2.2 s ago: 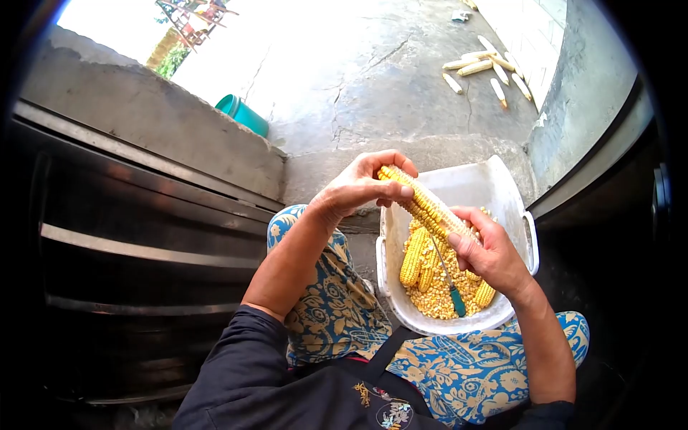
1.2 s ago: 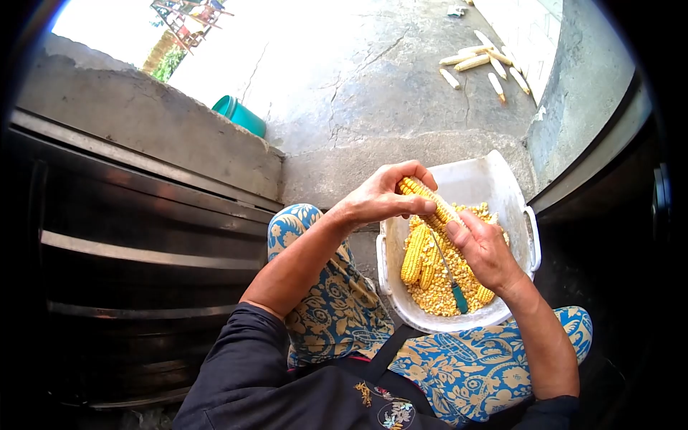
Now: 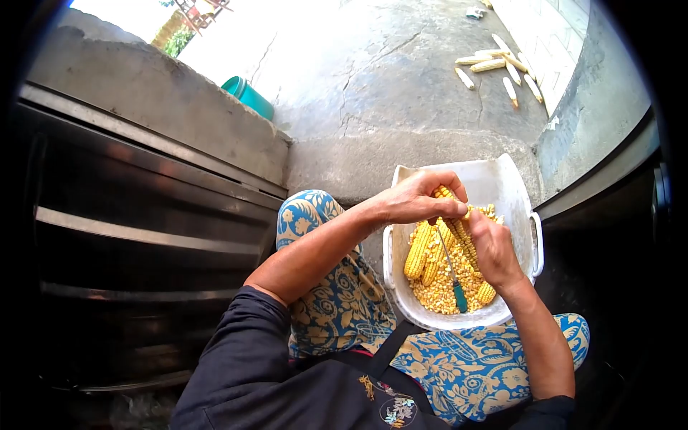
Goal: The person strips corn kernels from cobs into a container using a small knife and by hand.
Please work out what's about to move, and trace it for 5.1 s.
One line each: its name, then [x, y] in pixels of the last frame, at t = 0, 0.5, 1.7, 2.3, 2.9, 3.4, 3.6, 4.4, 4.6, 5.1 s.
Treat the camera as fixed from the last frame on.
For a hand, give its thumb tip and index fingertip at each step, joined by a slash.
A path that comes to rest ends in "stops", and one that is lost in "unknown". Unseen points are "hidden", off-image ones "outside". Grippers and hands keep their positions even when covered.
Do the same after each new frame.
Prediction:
partly shelled corn cob: [459, 228] [470, 224] [478, 237] [476, 245] [477, 253] [477, 257] [478, 258] [473, 265] [476, 263] [479, 261]
left hand: [465, 209]/[462, 206] [460, 210]/[465, 191] [471, 236]/[477, 206] [473, 247]/[480, 218] [475, 247]/[481, 212] [471, 240]/[474, 214] [469, 243]/[475, 214] [472, 245]/[467, 217] [473, 247]/[468, 219] [474, 243]/[478, 217]
right hand: [473, 216]/[469, 232] [476, 211]/[469, 221] [485, 210]/[467, 218] [478, 210]/[463, 218] [489, 207]/[466, 220] [468, 214]/[465, 219] [467, 216]/[465, 214] [481, 207]/[460, 220] [484, 208]/[461, 227] [492, 206]/[467, 223]

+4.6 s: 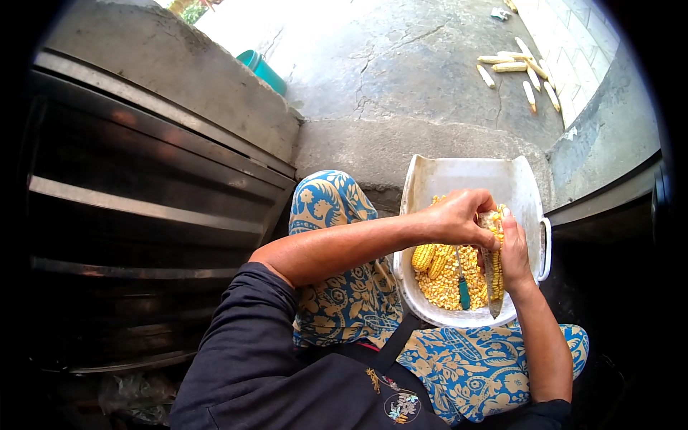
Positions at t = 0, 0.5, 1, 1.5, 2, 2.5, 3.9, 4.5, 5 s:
partly shelled corn cob: [493, 262] [496, 261] [496, 263] [496, 263] [496, 262] [505, 252] [492, 223] [491, 229] [493, 233]
left hand: [493, 246]/[489, 217] [496, 242]/[499, 217] [498, 235]/[499, 218] [499, 229]/[496, 224] [500, 216]/[497, 220] [493, 204]/[492, 200] [464, 240]/[467, 222] [471, 258]/[480, 239] [472, 267]/[478, 252]
right hand: [508, 208]/[481, 224] [514, 207]/[487, 221] [513, 207]/[487, 221] [509, 208]/[482, 222] [509, 208]/[483, 222] [534, 200]/[501, 219] [509, 213]/[503, 226] [502, 222]/[495, 232] [504, 231]/[492, 240]

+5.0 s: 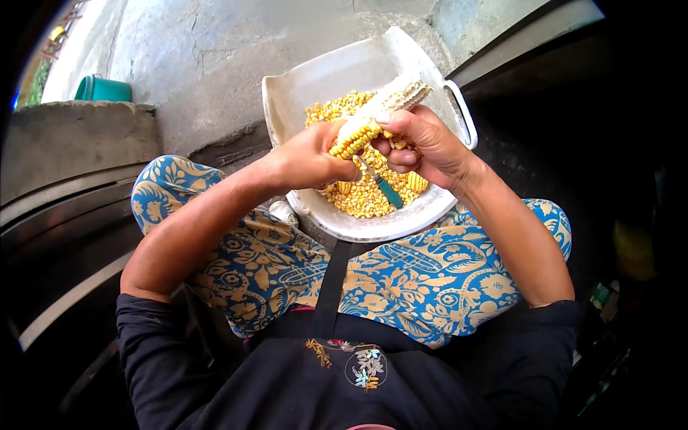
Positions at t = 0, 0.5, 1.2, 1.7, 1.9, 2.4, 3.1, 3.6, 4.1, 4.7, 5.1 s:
partly shelled corn cob: [371, 121] [370, 123] [356, 104] [356, 94] [342, 86] [336, 99] [357, 144] [353, 146] [365, 143] [350, 115] [325, 178]
left hand: [362, 176]/[365, 152] [358, 169]/[365, 144] [356, 93]/[365, 113] [359, 88]/[365, 105] [354, 87]/[356, 85] [321, 118]/[319, 66] [325, 162]/[325, 146] [324, 165]/[324, 148] [334, 154]/[334, 136] [333, 137]/[317, 118] [315, 182]/[309, 178]
right hand: [382, 112]/[374, 130] [366, 124]/[364, 134] [372, 96]/[363, 107] [365, 122]/[365, 126] [380, 78]/[356, 96] [363, 119]/[384, 118] [369, 126]/[387, 131] [361, 153]/[373, 136] [370, 119]/[372, 127] [412, 110]/[412, 111] [408, 135]/[415, 132]

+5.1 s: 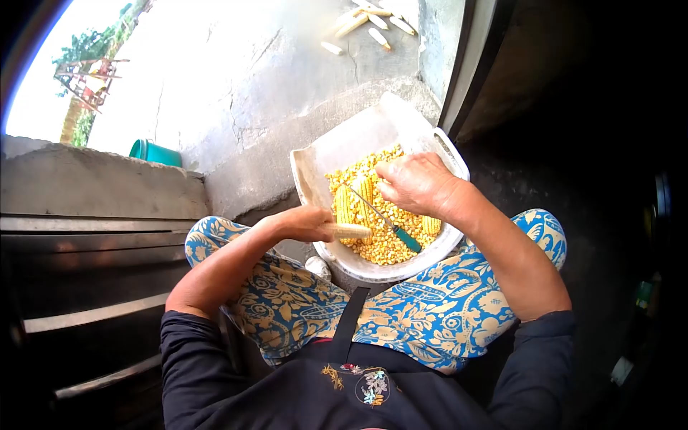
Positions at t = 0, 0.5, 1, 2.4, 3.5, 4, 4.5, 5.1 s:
partly shelled corn cob: [338, 230] [370, 27] hidden hidden hidden hidden hidden hidden
plump yellow corn cob: [391, 198] [391, 198] [391, 198] [391, 198] [405, 180] [402, 180] [358, 182] [312, 145]
left hand: [329, 234]/[326, 231] [366, 101]/[370, 56] [454, 403]/[493, 394] [331, 241]/[345, 213] [312, 214]/[319, 190] [318, 208]/[325, 185] [324, 189]/[337, 149] [304, 177]/[299, 159]
right hand: [386, 184]/[394, 180] [384, 184]/[395, 180] [382, 188]/[389, 183] [385, 196]/[391, 195] [401, 202]/[416, 196] [392, 189]/[408, 185] [376, 168]/[360, 183] [381, 193]/[385, 191]

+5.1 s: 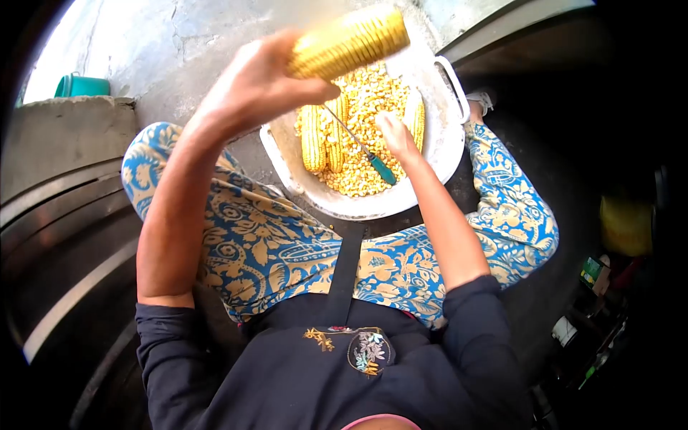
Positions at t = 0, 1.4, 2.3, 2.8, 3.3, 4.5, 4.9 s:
plump yellow corn cob: [344, 45] [324, 104] [340, 119] [342, 118] [345, 120] [325, 130] [319, 129]
green-handled screwdriver-like knife: [362, 147] [367, 152] [405, 253] [404, 261] [397, 267] [374, 242] [370, 233]
left hand: [327, 89]/[313, 59] [309, 61]/[339, 66] [301, 63]/[350, 75] [307, 65]/[355, 76] [315, 63]/[360, 73] [292, 75]/[335, 91] [288, 78]/[324, 92]
right hand: [377, 118]/[376, 115] [375, 173]/[381, 153] [423, 317]/[433, 291] [424, 334]/[426, 312] [411, 337]/[428, 305] [392, 307]/[398, 280] [397, 297]/[390, 261]

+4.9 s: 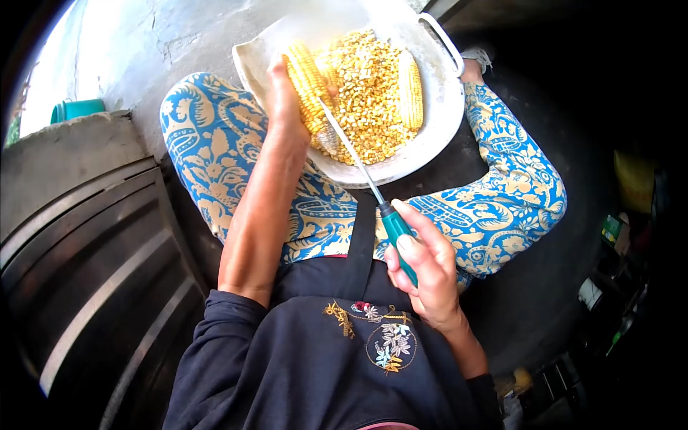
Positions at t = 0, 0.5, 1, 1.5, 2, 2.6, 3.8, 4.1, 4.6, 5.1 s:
plump yellow corn cob: [311, 99] [300, 98] [299, 100] [303, 107] [309, 114] [346, 126] [374, 150] [368, 127] [365, 128] [372, 135]
green-handled screwdriver-like knife: [370, 185] [358, 174] [357, 160] [347, 140] [370, 127] [401, 108] [394, 123] stops
left hand: [274, 57]/[310, 66] [263, 62]/[300, 63] [263, 67]/[298, 69] [269, 69]/[296, 69] [284, 76]/[304, 74] [338, 87]/[364, 106] [386, 124]/[385, 87] [388, 112]/[372, 74] [372, 90]/[374, 76] [372, 80]/[383, 73]
right hand: [402, 243]/[392, 209] [378, 226]/[379, 187] [375, 208]/[376, 169] [377, 174]/[355, 157] [396, 147]/[377, 131] [401, 137]/[400, 117] [394, 100]/[386, 89] [389, 74]/[378, 76] [386, 80]/[377, 79] [396, 63]/[385, 74]

